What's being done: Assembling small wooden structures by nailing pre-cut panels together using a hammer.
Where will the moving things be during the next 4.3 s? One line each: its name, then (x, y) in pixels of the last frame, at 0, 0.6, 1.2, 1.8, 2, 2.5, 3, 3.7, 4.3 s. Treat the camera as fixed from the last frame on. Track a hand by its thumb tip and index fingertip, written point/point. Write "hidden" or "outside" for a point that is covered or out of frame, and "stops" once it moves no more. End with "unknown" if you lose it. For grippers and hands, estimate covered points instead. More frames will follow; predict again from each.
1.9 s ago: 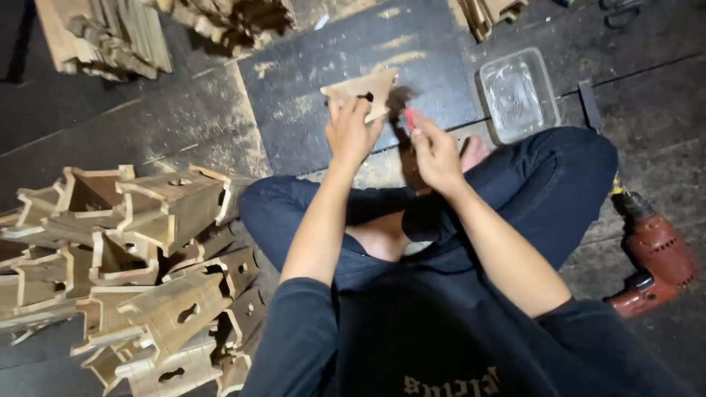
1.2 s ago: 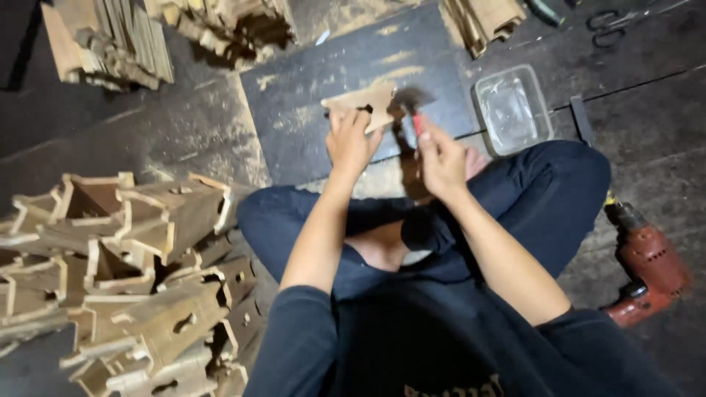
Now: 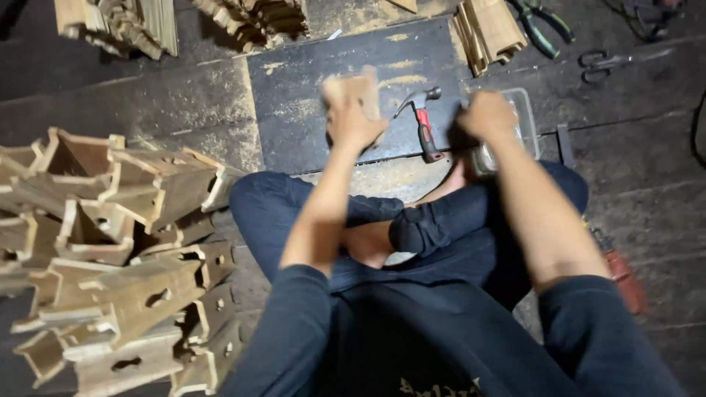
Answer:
wooden box structure with keyhole cutout: (352, 97) (373, 85) (381, 87) (389, 92) (389, 84) (395, 96) stops
left hand: (391, 121)/(353, 97) (369, 123)/(326, 92) (375, 114)/(347, 85) (356, 89)/(355, 90) (364, 80)/(352, 89) (366, 92)/(365, 99) (370, 90)/(368, 100) (375, 91)/(373, 97) (369, 89)/(369, 99)
right hand: (468, 119)/(475, 110) (508, 118)/(511, 117) (529, 102)/(527, 95) (425, 89)/(427, 87) (428, 80)/(433, 77) (431, 109)/(435, 105) (411, 113)/(407, 111) (415, 114)/(397, 97) (404, 112)/(396, 108)

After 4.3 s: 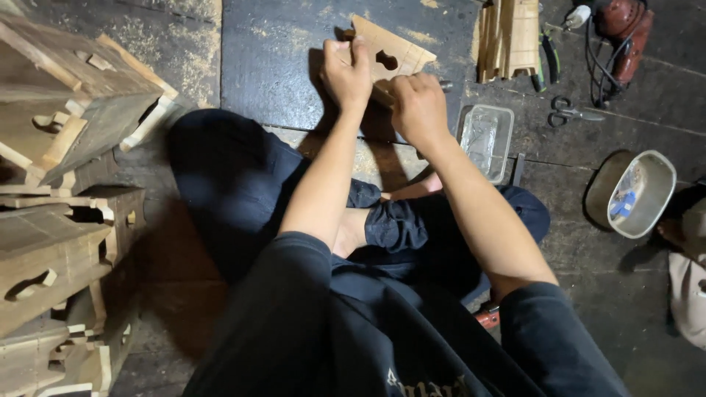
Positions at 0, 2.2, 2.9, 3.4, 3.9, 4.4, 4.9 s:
wooden box structure with keyhole cutout: (388, 61) hidden (388, 64) (389, 68) (387, 56) (385, 53) (372, 58)
claw hammer with red and black handle: (445, 87) (429, 105) (444, 99) (420, 120) (444, 112) (430, 110) (437, 115)
right hand: (399, 95)/(393, 86) (423, 120)/(433, 117) (436, 122)/(444, 112) (420, 142)/(427, 112) (427, 142)/(434, 124) (420, 136)/(425, 115) (428, 138)/(437, 115)

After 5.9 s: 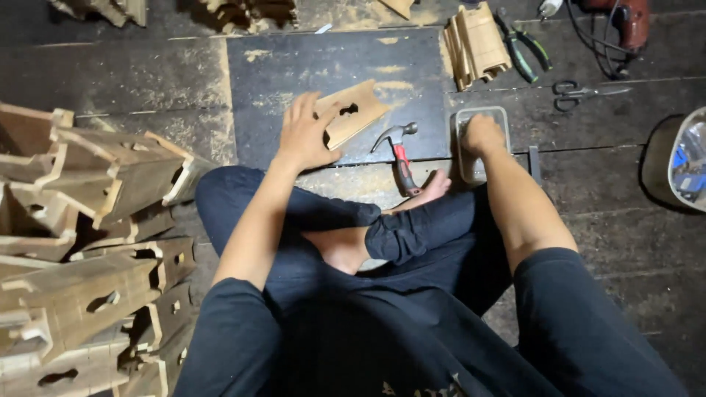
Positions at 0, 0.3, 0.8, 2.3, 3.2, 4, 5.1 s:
wooden box structure with keyhole cutout: (350, 111) (352, 111) (361, 114) (364, 108) (358, 109) (354, 122) (363, 109)
claw hammer with red and black handle: (399, 153) (399, 153) (399, 153) (399, 153) (399, 153) (399, 153) (423, 124)
left hand: (339, 153)/(338, 104) (339, 152)/(343, 105) (342, 146)/(336, 97) (346, 142)/(339, 96) (348, 145)/(339, 102) (351, 150)/(343, 107) (352, 143)/(340, 106)
right hand: (467, 136)/(475, 132) (464, 135)/(472, 130) (471, 139)/(478, 135) (449, 104)/(450, 96) (362, 130)/(354, 113) (366, 138)/(351, 98) (419, 145)/(426, 125)

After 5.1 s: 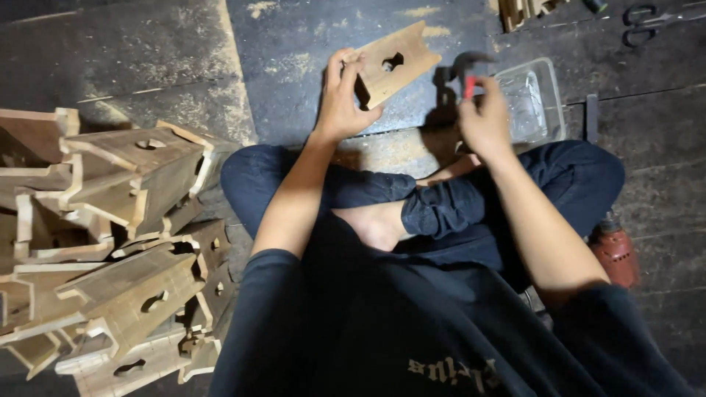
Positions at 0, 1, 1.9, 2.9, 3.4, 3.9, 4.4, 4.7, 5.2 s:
wooden box structure with keyhole cutout: (394, 65) (384, 53) (394, 54) (377, 65) (382, 67) stops
claw hammer with red and black handle: (469, 85) (448, 86) (426, 103) (441, 69) stops
left hand: (381, 107)/(367, 63) (381, 100)/(373, 63) (385, 101)/(378, 63) (383, 114)/(380, 70) (377, 111)/(367, 60) stops
right hand: (462, 110)/(472, 82) (448, 122)/(445, 102) (428, 131)/(426, 110) (472, 89)/(477, 72) (511, 98)/(518, 87) (512, 102)/(527, 98) (505, 110)/(520, 103) (507, 115)/(519, 107) (462, 80)/(457, 71)

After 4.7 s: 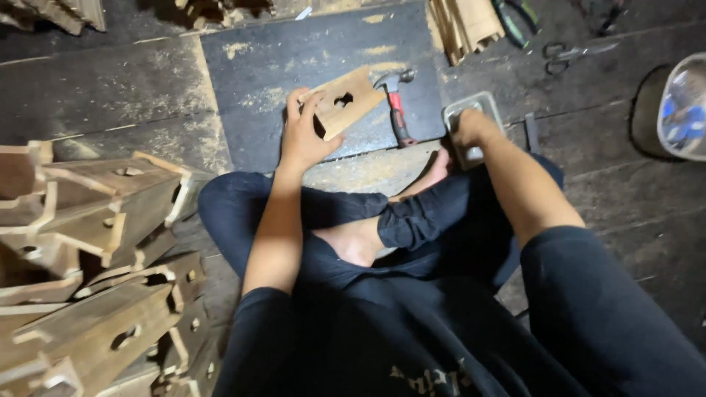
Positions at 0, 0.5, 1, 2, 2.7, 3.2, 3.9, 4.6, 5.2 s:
wooden box structure with keyhole cutout: (343, 100) (345, 101) (343, 101) (345, 98) (339, 100) (339, 100) (341, 104) (344, 105) (314, 113)
claw hammer with red and black handle: (394, 103) (394, 103) (394, 103) (393, 102) (389, 113) (379, 119) (392, 120) (382, 135) (383, 126)
left hand: (344, 140)/(325, 94) (341, 136)/(326, 95) (339, 136)/(327, 96) (346, 129)/(341, 88) (339, 131)/(339, 96) (339, 132)/(339, 100) (345, 135)/(341, 98) (350, 129)/(342, 95) (345, 130)/(300, 101)
right hand: (458, 137)/(467, 130) (412, 107)/(406, 99) (373, 113)/(352, 111) (387, 132)/(409, 107) (391, 141)/(391, 118) (390, 144)/(388, 122) (392, 147)/(391, 126) (395, 158)/(395, 141) (403, 145)/(410, 133)

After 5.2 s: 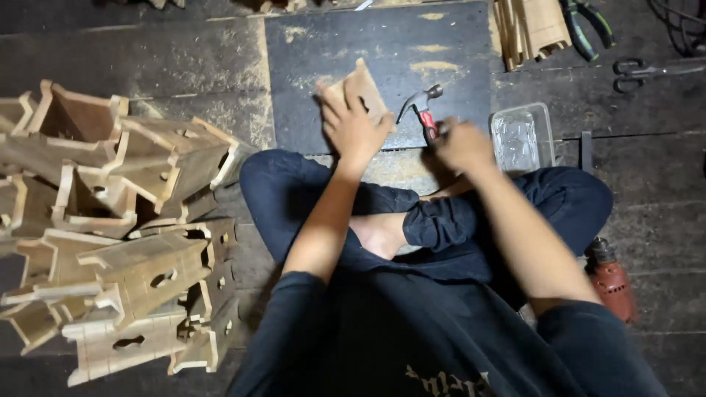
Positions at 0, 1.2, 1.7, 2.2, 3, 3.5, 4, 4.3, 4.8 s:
wooden box structure with keyhole cutout: (360, 99) (392, 92) (391, 87) (396, 96) (395, 82) (392, 84) (396, 72) (390, 88) (400, 82)
claw hammer with red and black handle: (426, 118) (411, 133) (411, 133) (411, 133) (411, 133) (411, 133) (411, 133) (411, 133) (422, 120)
left hand: (387, 119)/(348, 86) (376, 135)/(375, 90) (377, 132)/(379, 89) (377, 136)/(378, 96) (382, 127)/(369, 79) (382, 127)/(373, 84) (384, 121)/(378, 87) (383, 120)/(377, 83) (377, 113)/(378, 83)
right hand: (443, 143)/(451, 132) (535, 124)/(540, 124) (398, 115)/(396, 114) (546, 125)/(553, 123) (399, 113)/(392, 112) (384, 116)/(379, 110) (394, 123)/(371, 105) (387, 117)/(380, 83) (425, 138)/(446, 96)

